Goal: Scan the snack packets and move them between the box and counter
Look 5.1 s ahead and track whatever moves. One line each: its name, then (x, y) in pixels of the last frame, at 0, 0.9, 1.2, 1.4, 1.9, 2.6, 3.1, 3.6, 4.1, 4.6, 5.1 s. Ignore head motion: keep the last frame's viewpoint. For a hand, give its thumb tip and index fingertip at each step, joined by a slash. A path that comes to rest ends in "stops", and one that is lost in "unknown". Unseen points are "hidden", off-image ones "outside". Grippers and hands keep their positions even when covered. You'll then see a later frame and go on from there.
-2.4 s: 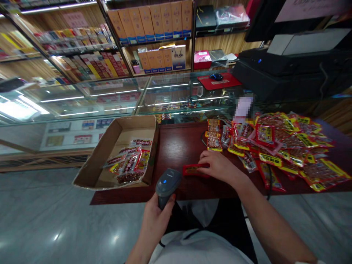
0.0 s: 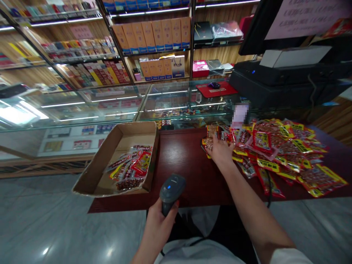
gray handheld barcode scanner: (172, 189) (167, 190) (168, 190) (168, 190) (168, 190) (174, 193) (173, 195) (163, 194) (169, 191) (168, 191) (172, 190)
yellow-edged snack stick packet: (210, 145) (198, 178) (196, 177) (199, 166) (200, 162) (196, 165) (193, 165) (141, 149) (125, 163) stops
yellow-edged snack stick packet: (212, 131) (212, 131) (212, 131) (212, 131) (212, 131) (212, 131) (212, 131) (212, 131) (211, 130) (205, 136) (192, 152)
left hand: (178, 203)/(175, 208) (173, 203)/(171, 208) (175, 203)/(173, 209) (174, 204)/(172, 209) (174, 205)/(172, 209) (174, 209)/(175, 210) (173, 211)/(174, 213) (170, 206)/(168, 212) (175, 203)/(172, 209) (175, 203)/(172, 209) (176, 204)/(175, 210)
right hand: (208, 148)/(213, 137) (206, 180)/(198, 164) (200, 180)/(198, 173) (199, 164)/(198, 163) (205, 164)/(209, 165) (201, 165)/(192, 154) (198, 165)/(187, 155) (153, 152)/(154, 130) (206, 133)/(210, 125) (201, 141)/(209, 127) (194, 154)/(195, 150)

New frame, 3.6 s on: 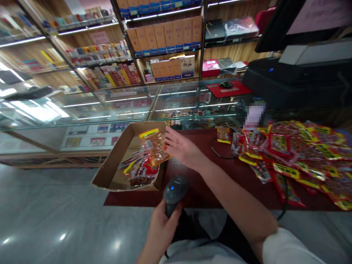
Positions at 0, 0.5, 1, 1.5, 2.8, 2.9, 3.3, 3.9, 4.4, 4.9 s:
gray handheld barcode scanner: (175, 191) (181, 189) (180, 189) (183, 188) (177, 181) (177, 181) (177, 183) (172, 184) (178, 185) (173, 187)
yellow-edged snack stick packet: (155, 147) (140, 159) stops
yellow-edged snack stick packet: (223, 134) (224, 131) (218, 137) (204, 152) (201, 146) (202, 146) (204, 148) (138, 148) stops
small clear snack packet: hidden hidden hidden hidden hidden hidden hidden hidden (236, 144) (204, 169)
left hand: (181, 203)/(179, 209) (186, 202)/(183, 208) (187, 202)/(183, 207) (188, 202)/(186, 208) (187, 192)/(185, 198) (188, 193)/(186, 199) (185, 193)/(183, 199) (182, 196)/(180, 201) (186, 196)/(185, 200) (182, 197)/(180, 199)
right hand: (167, 150)/(168, 129) (218, 133)/(223, 126) (213, 141)/(221, 127) (206, 154)/(207, 150) (210, 151)/(207, 151) (210, 151)/(207, 151) (210, 149)/(210, 150) (223, 142)/(222, 128) (239, 150)/(234, 142) (216, 172)/(204, 171)

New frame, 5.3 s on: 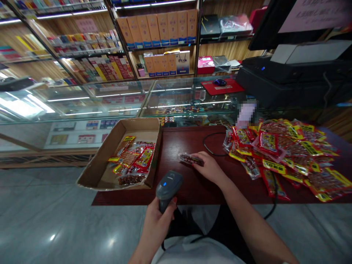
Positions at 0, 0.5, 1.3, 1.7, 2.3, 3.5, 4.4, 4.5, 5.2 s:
small clear snack packet: (190, 159) (195, 160) (193, 161) (192, 161) (191, 163) (113, 168) stops
small red snack packet: (244, 136) (244, 136) (244, 136) (244, 136) (244, 136) (240, 134) (196, 169) (196, 168) (200, 157)
right hand: (195, 164)/(190, 157) (200, 162)/(196, 158) (201, 163)/(195, 159) (201, 163)/(195, 160) (200, 163)/(195, 159) (232, 139)/(238, 129) (201, 167)/(202, 155) (199, 169)/(200, 154) (201, 158)/(202, 151)

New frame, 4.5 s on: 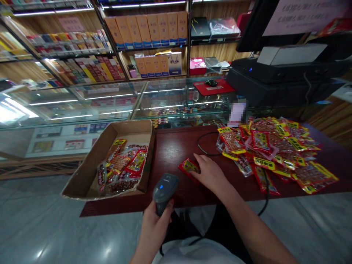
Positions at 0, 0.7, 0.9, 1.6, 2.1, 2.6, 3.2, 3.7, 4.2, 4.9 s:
gray handheld barcode scanner: (165, 189) (170, 190) (174, 191) (173, 190) (162, 193) (171, 191) (168, 191) (166, 186) (165, 185) (161, 189)
small red snack packet: (190, 169) (194, 158) (194, 156) (193, 157) (114, 169) stops
yellow-edged snack stick packet: (232, 140) (232, 140) (232, 140) (232, 140) (232, 140) (225, 136) (193, 150) (189, 151) (190, 151) (130, 160)
right hand: (194, 170)/(194, 155) (195, 159)/(196, 152) (196, 157)/(196, 150) (195, 157)/(196, 151) (178, 135)/(178, 126) (224, 143)/(228, 131) (195, 152)/(196, 151) (192, 156)/(194, 152) (193, 154)/(195, 152) (221, 137)/(219, 131)

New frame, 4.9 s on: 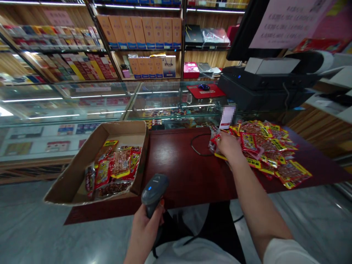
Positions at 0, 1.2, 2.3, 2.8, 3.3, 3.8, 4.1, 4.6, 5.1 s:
gray handheld barcode scanner: (155, 191) (165, 189) (160, 190) (158, 191) (160, 188) (160, 189) (160, 189) (159, 189) (155, 192)
small red snack packet: (219, 141) (182, 157) (119, 143) stops
narrow clear snack packet: hidden hidden (215, 138) (201, 144) (187, 158) (188, 157) (186, 157) (186, 157) (92, 171)
left hand: (162, 202)/(161, 205) (171, 202)/(168, 210) (167, 203)/(164, 210) (166, 203)/(164, 210) (167, 199)/(166, 207) (168, 200)/(166, 207) (169, 200)/(166, 209) (167, 201)/(167, 208) (165, 201)/(162, 209)
right hand: (213, 139)/(211, 133) (183, 154)/(183, 154) (215, 139)/(217, 133) (204, 144)/(205, 140) (187, 159)/(189, 158) (189, 159)/(191, 159) (189, 159)/(192, 160) (189, 159)/(191, 158) (152, 147)/(152, 140)

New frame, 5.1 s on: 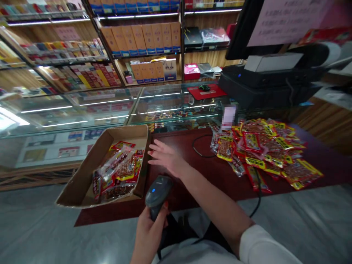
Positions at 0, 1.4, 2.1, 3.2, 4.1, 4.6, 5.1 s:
gray handheld barcode scanner: (158, 193) (161, 192) (161, 188) (150, 192) (173, 166) (160, 172) (172, 170)
yellow-edged snack stick packet: (225, 147) (186, 154) (189, 151) (154, 138) (134, 156) stops
narrow clear snack packet: hidden hidden hidden hidden (217, 134) (200, 143) (200, 147)
left hand: (167, 202)/(165, 210) (170, 203)/(168, 209) (171, 199)/(169, 201) (159, 200)/(158, 205) (182, 177)/(179, 184) (171, 181)/(168, 187) (178, 183)/(177, 186)
right hand: (153, 150)/(153, 143) (187, 155)/(189, 154) (192, 155)/(195, 154) (162, 143)/(164, 141) (217, 129)/(217, 128) (206, 145)/(205, 140) (198, 155)/(200, 146)

